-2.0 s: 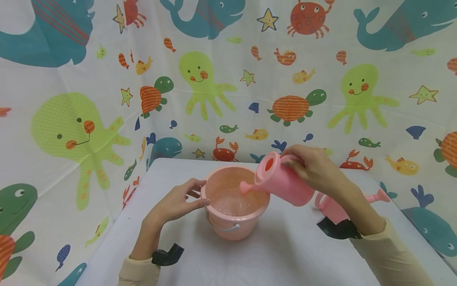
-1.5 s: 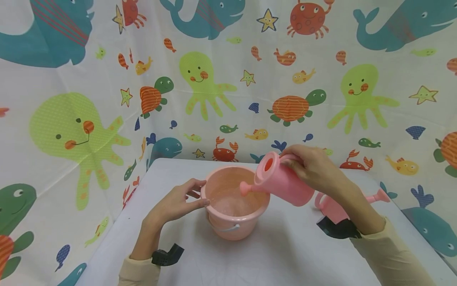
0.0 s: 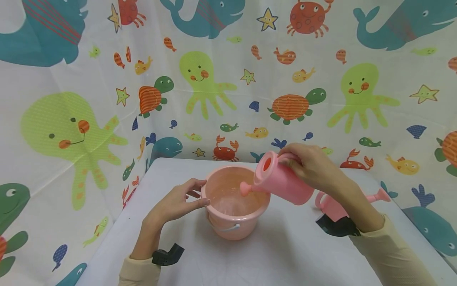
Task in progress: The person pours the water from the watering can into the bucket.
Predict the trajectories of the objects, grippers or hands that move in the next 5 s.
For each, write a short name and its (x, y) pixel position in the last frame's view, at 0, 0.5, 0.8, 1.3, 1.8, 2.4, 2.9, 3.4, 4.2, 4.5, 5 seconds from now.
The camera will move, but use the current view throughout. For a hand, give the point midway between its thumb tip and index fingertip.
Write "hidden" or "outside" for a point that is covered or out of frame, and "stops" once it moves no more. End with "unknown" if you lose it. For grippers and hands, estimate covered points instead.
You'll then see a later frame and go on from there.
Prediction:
pink watering can: (284, 179) (284, 179) (284, 179) (283, 179) (283, 178) (282, 178) (280, 177) (272, 174) (278, 172) (285, 177) (291, 180)
right hand: (277, 162) (276, 162) (277, 162) (275, 162) (275, 161) (273, 162) (270, 161) (263, 158) (271, 157) (279, 161) (289, 164)

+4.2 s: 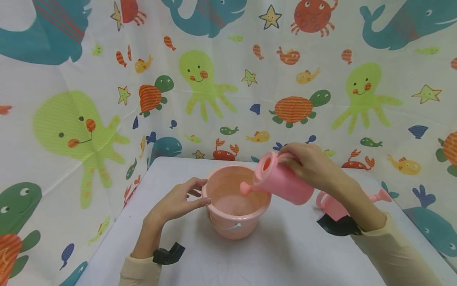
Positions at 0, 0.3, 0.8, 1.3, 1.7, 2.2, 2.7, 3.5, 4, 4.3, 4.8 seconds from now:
pink watering can: (284, 179) (293, 185) (299, 187) (303, 190) (305, 192) (305, 193) (307, 194) (311, 190) (309, 184) (303, 180) (293, 180)
right hand: (277, 162) (286, 167) (296, 170) (304, 173) (311, 176) (314, 178) (320, 180) (325, 175) (325, 174) (318, 174) (306, 178)

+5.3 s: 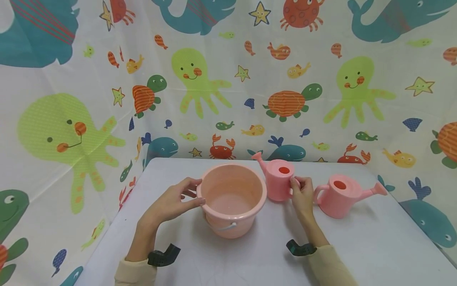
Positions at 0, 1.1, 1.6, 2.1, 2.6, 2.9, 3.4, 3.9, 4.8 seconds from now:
right hand: (290, 178) (288, 180) (289, 180) (296, 179) (303, 179) (310, 182) (312, 185) (313, 189) (311, 189)

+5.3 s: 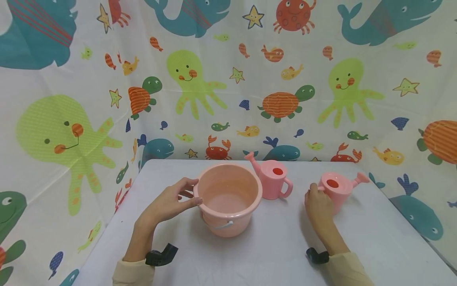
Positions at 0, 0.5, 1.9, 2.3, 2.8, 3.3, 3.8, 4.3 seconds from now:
pink watering can: (335, 192) (335, 193) (341, 196) (342, 196) stops
right hand: (307, 193) (312, 199) (349, 205) (351, 202) (355, 202) (354, 203) (357, 202) (359, 201)

